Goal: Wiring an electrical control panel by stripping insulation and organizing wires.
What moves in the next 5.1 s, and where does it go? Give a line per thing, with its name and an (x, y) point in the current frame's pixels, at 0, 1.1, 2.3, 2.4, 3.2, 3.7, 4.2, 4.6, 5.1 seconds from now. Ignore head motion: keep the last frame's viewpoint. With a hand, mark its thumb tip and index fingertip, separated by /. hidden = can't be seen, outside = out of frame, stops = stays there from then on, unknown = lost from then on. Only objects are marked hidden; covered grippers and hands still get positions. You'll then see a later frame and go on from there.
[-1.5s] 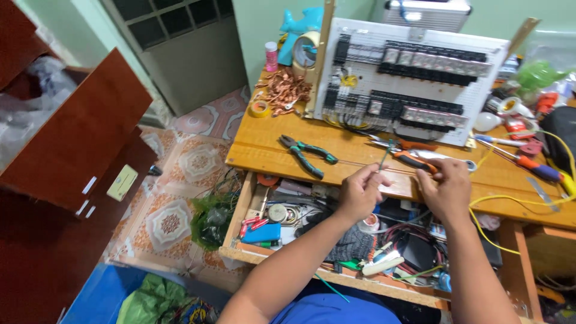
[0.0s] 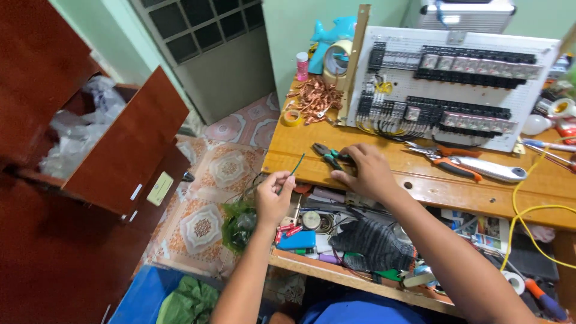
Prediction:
green wire: (295, 168) (510, 200) (487, 156) (445, 151) (344, 158) (387, 177) (517, 202) outside outside
orange-handled snips: (443, 158) (495, 157) (563, 226) (512, 210) (356, 174) (388, 188) (493, 211) outside outside
left hand: (292, 178)/(291, 176) (493, 207)/(496, 207) (470, 162)/(475, 164) (429, 160)/(438, 160) (336, 165)/(342, 164) (378, 185)/(379, 185) (505, 209)/(506, 200) outside outside
right hand: (338, 172)/(345, 153) (520, 182)/(519, 171) (526, 245)/(539, 206) (483, 227)/(484, 202) (356, 187)/(350, 157) (387, 206)/(378, 174) (481, 226)/(484, 194) outside outside

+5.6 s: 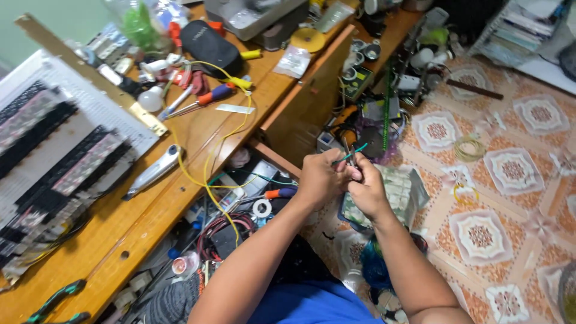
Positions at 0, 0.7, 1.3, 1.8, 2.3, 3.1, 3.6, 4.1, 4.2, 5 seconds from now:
green wire: (351, 154) (358, 153) (366, 176) (368, 174) (369, 169) (347, 156) (334, 185) (76, 245) (50, 271) outside
orange-handled snips: (351, 162) (355, 168) (359, 192) (362, 190) (365, 185) (350, 162) (353, 133) (194, 221) (149, 243) outside
left hand: (355, 167)/(345, 170) (349, 165)/(344, 168) (350, 200)/(350, 192) (352, 188)/(354, 180) (359, 198)/(355, 186) (343, 171)/(331, 175) (328, 190)/(313, 198) (79, 273)/(81, 255) (56, 295)/(55, 281) outside
right hand: (353, 185)/(343, 166) (345, 182)/(342, 161) (344, 212)/(342, 199) (354, 198)/(350, 187) (357, 195)/(353, 178) (339, 193)/(334, 163) (327, 153)/(338, 119) (200, 242)/(163, 220) (168, 261)/(116, 249) outside

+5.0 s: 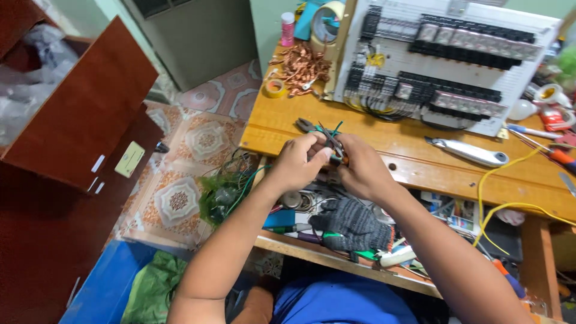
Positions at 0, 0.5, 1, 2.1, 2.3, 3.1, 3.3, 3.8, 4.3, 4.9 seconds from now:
green wire: (335, 130) (262, 141) (244, 140) (251, 139) (254, 134) (193, 188) (181, 197) (180, 207) (183, 198) (192, 199)
orange-handled snips: (335, 147) (267, 149) (245, 145) (262, 152) (260, 148) (274, 91) (257, 86) (280, 64) (260, 69) (508, 163)
left hand: (331, 152)/(327, 149) (275, 150)/(266, 160) (255, 146)/(244, 159) (269, 158)/(250, 157) (263, 146)/(247, 160) (183, 162)/(182, 155) (170, 173)/(167, 165) (174, 182)/(173, 180) (146, 196)/(154, 181) (158, 154)/(159, 131)
right hand: (339, 170)/(332, 150) (273, 174)/(266, 157) (253, 174)/(244, 158) (268, 170)/(264, 153) (271, 172)/(258, 155) (292, 111)/(290, 98) (263, 106)/(273, 85) (258, 99)/(242, 65) (279, 89)/(263, 52) (490, 173)/(498, 158)

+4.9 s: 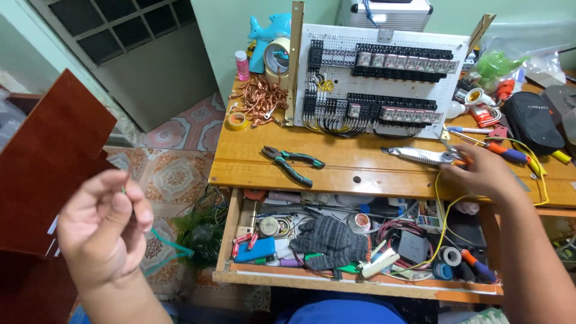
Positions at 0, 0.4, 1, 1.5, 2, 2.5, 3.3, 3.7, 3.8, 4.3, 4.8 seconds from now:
green wire: (166, 241) (288, 218) (342, 178) (367, 186) (364, 182) (345, 196) (345, 182) (352, 176) (354, 175) (357, 171) (299, 162)
orange-handled snips: (455, 157) (472, 163) (482, 172) stops
left hand: (124, 200)/(123, 177) (298, 169)/(296, 150) (351, 180)/(354, 175) (360, 188)/(361, 186) (357, 179)/(363, 174) (335, 164)/(334, 157) (322, 156)/(313, 156) (311, 153)/(304, 154) (311, 153)/(303, 154) (307, 149)/(303, 151) (252, 158)/(249, 155)
right hand: (443, 168)/(447, 153) (456, 168)/(472, 162) (382, 182)/(382, 165) (382, 187)/(385, 185) (372, 191)/(369, 173) (356, 220)/(345, 226) (368, 194)/(360, 204) (384, 187)/(374, 192) (387, 185)/(376, 189) (392, 179)/(381, 180) (344, 161)/(338, 166)

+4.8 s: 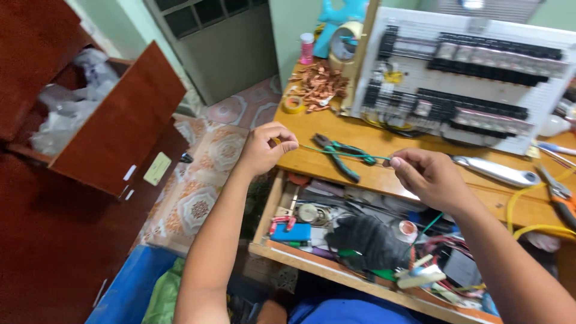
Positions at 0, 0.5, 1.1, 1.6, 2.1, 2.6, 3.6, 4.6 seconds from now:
green wire: (344, 154) (286, 147) (281, 134) (284, 130) (283, 153) (281, 158) (343, 153) (452, 189)
left hand: (298, 143)/(295, 140) (264, 136)/(262, 136) (258, 138)/(261, 137) (268, 147)/(268, 141) (264, 149)/(263, 138) (262, 146)/(263, 137) (289, 149)/(299, 142) (432, 202)/(443, 208)
right hand: (393, 162)/(386, 165) (306, 158)/(298, 149) (304, 130)/(296, 128) (298, 126)/(292, 124) (302, 169)/(295, 166) (302, 183)/(297, 170) (394, 160)/(384, 155) (483, 227)/(495, 214)

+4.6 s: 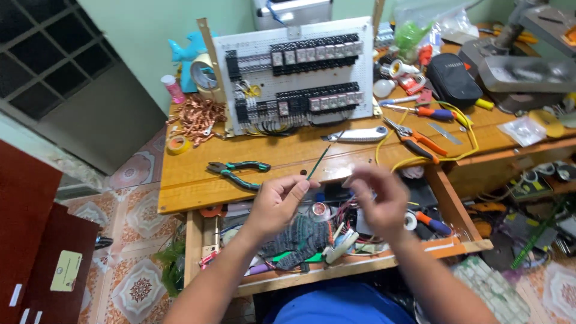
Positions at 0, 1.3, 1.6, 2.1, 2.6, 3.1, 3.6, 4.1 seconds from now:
green wire: (317, 164) (364, 157) (365, 158) (364, 160) (354, 163) stops
left hand: (308, 181)/(318, 182) (345, 166)/(354, 169) (345, 166)/(353, 167) (346, 171)/(354, 170) (331, 173)/(341, 170) (331, 171)/(339, 172) (331, 172)/(336, 175) (331, 172)/(341, 169)
right hand: (348, 183)/(350, 170) (379, 160)/(375, 161) (379, 162)/(378, 164) (383, 163)/(383, 164) (381, 160)/(379, 160) (368, 157)/(374, 154) (367, 154)/(369, 152) (371, 156)/(375, 154)

